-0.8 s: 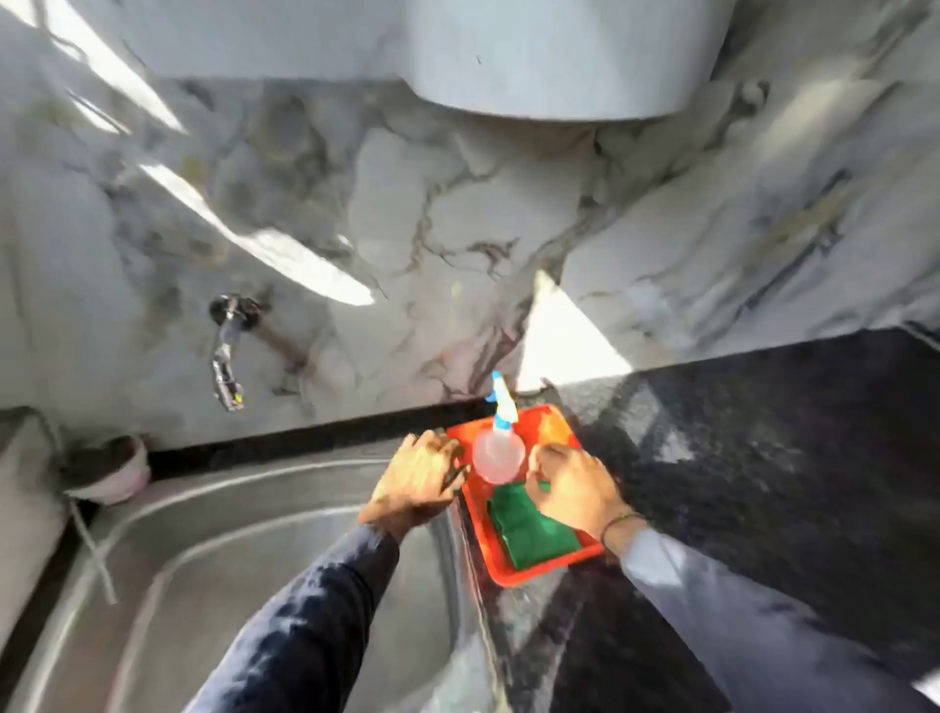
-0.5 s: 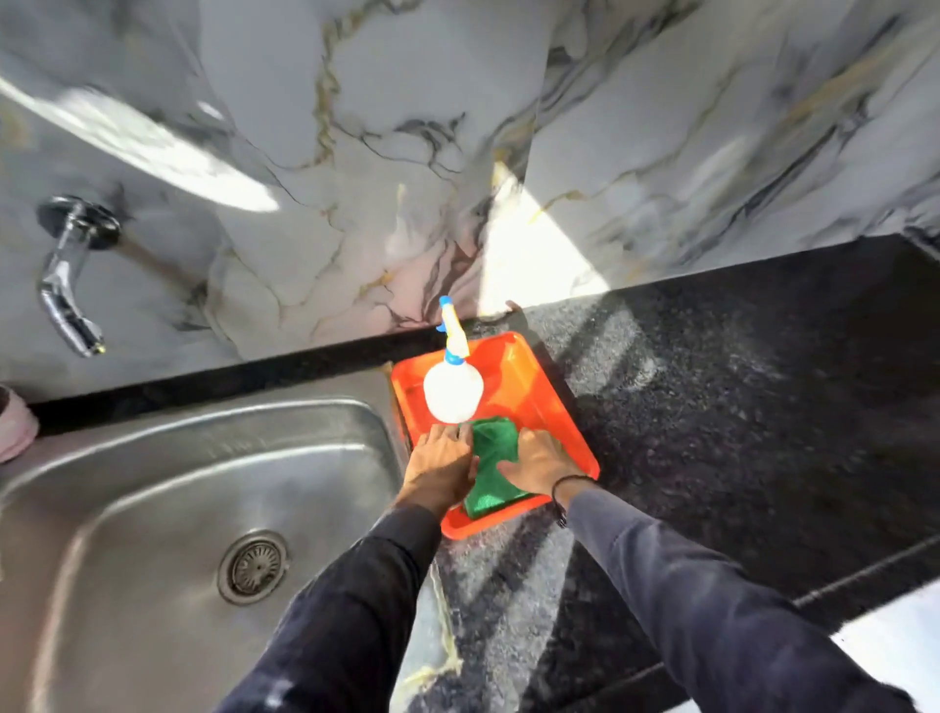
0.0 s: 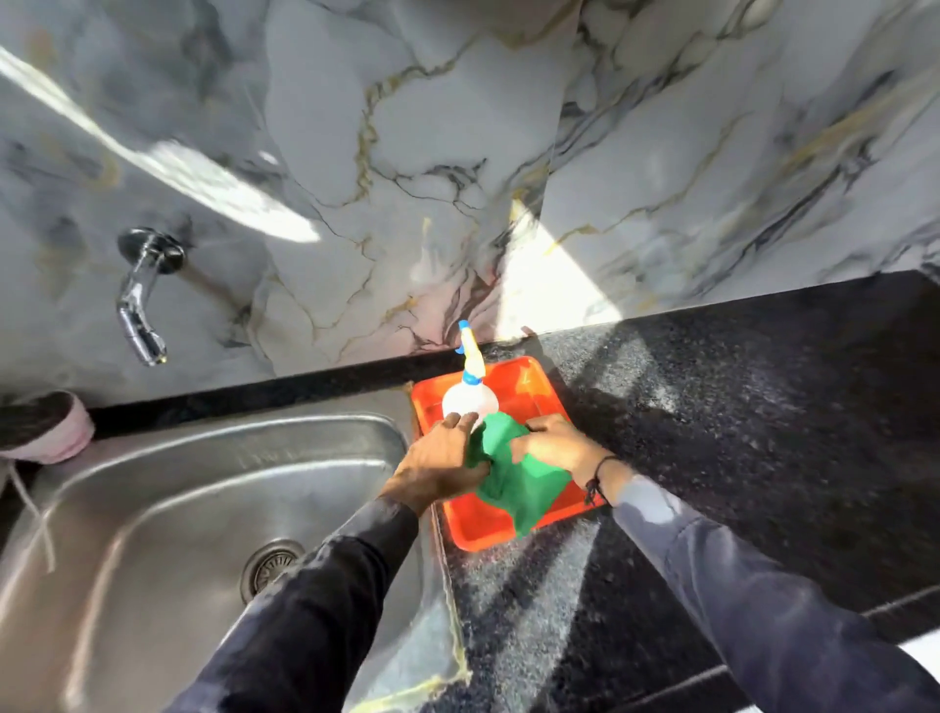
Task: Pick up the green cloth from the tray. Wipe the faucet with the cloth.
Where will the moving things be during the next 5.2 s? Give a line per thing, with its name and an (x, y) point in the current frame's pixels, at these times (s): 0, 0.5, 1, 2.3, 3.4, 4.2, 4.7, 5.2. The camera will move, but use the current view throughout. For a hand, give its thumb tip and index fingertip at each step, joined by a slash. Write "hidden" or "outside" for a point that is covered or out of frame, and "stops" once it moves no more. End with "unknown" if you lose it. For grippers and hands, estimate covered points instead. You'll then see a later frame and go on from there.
green cloth: (515, 470) (278, 378) (75, 210) (111, 257) (119, 262) (110, 266) (104, 266) (135, 344)
left hand: (483, 464)/(469, 421) (242, 354)/(243, 334) (22, 176)/(48, 113) (52, 171)/(58, 113) (49, 166)/(51, 108) stops
right hand: (513, 463)/(515, 449) (289, 364)/(293, 357) (109, 249)/(128, 220) (90, 259)/(176, 271) (105, 265)/(133, 276) (101, 270)/(120, 279) (112, 296)/(164, 281) (129, 368)/(187, 315)

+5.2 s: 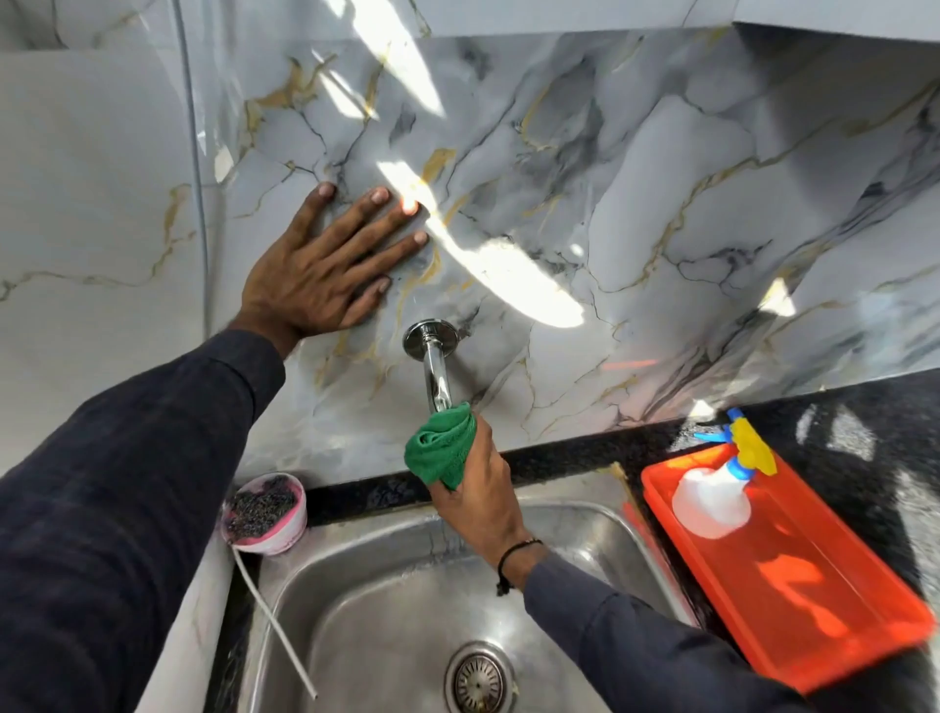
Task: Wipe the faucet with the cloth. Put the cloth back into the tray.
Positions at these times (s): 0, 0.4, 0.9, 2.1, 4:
green cloth: (442, 445) (430, 369) (430, 364) (429, 380) (794, 572)
left hand: (381, 271)/(415, 218) (382, 272)/(415, 218) (383, 274)/(416, 220) (381, 271)/(413, 218) (743, 516)/(747, 530)
right hand: (422, 469)/(467, 409) (400, 355)/(415, 362) (386, 345)/(396, 361) (392, 376)/(415, 385) (814, 575)/(790, 538)

